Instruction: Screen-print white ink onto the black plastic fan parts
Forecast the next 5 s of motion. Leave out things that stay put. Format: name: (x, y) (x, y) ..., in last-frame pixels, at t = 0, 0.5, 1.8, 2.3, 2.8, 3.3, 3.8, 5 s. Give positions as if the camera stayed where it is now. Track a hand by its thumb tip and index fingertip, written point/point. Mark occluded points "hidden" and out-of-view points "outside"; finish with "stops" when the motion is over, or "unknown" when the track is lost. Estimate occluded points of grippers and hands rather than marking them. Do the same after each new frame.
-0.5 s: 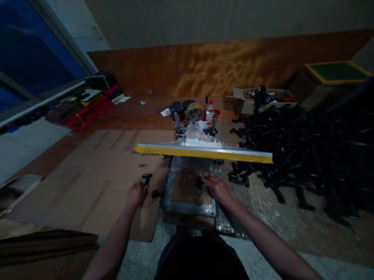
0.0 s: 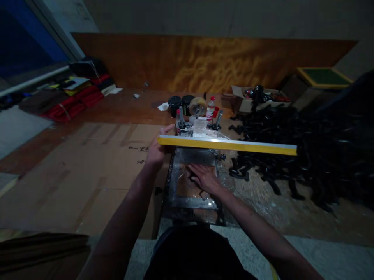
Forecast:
aluminium screen-printing frame: (216, 142) (202, 178) hidden (215, 147) (215, 147) (221, 145) (203, 177) (212, 164)
black plastic fan part: (195, 176) hidden (200, 177) (180, 180) (163, 179) (140, 179) stops
black plastic fan part: hidden hidden hidden hidden (239, 166) (196, 175) hidden hidden
left hand: (164, 132)/(173, 135) (178, 178)/(176, 170) unknown
right hand: (193, 180)/(189, 171) (216, 154)/(218, 143) (233, 140)/(231, 145) (197, 181)/(196, 182) (240, 167)/(237, 164) (199, 175)/(201, 174) (216, 153)/(218, 142) (232, 134)/(232, 135)

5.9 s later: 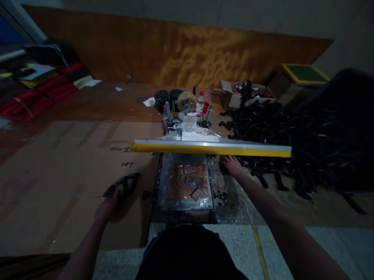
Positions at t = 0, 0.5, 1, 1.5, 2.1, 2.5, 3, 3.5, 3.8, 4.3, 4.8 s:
aluminium screen-printing frame: (205, 146) (213, 143) (194, 178) (195, 176) (196, 178) (215, 142) (219, 142) (219, 142) (215, 144) (195, 176) (195, 176)
small ink squeegee: (192, 151) (192, 151) (192, 151) (193, 179) (187, 151) hidden hidden hidden hidden (190, 153) (187, 176)
black plastic fan part: (151, 188) (106, 193) stops
black plastic fan part: (226, 163) (185, 176) hidden hidden hidden (186, 175) (111, 193) (106, 196) (102, 198) stops
black plastic fan part: hidden hidden hidden hidden hidden hidden (223, 167) (191, 177) (185, 174) hidden hidden
right hand: (226, 163)/(221, 163) (189, 178)/(184, 176) (215, 151)/(216, 143) (195, 181)/(192, 183) (192, 149)/(190, 136) (202, 168)/(204, 166) (218, 168)/(219, 169) (200, 176)/(195, 171) (194, 178)/(189, 175) (193, 157)/(191, 150) (193, 180)/(191, 180)

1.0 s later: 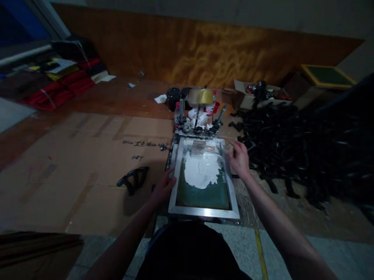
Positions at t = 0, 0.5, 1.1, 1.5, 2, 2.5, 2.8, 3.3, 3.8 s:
aluminium screen-printing frame: (202, 177) (202, 175) (203, 176) (226, 142) (230, 142) (230, 142) (225, 145) (201, 175) (201, 175)
small ink squeegee: (202, 148) (201, 177) (197, 149) hidden hidden hidden hidden (200, 151) (195, 174)
black plastic fan part: hidden hidden hidden (196, 172) (124, 183) (122, 185) stops
black plastic fan part: hidden hidden hidden hidden (232, 168) (199, 175) (194, 172) hidden hidden
left hand: (177, 176)/(175, 171) (177, 178)/(176, 173) (174, 172)/(174, 166) (169, 138)/(177, 137) (145, 181)/(153, 184) unknown
right hand: (226, 151)/(226, 143) (204, 180)/(201, 181) (202, 147)/(201, 134) (210, 167)/(213, 166) (226, 169)/(227, 169) (208, 175)/(203, 170) (201, 177)/(197, 173) (202, 156)/(200, 148) (201, 178)/(199, 178)

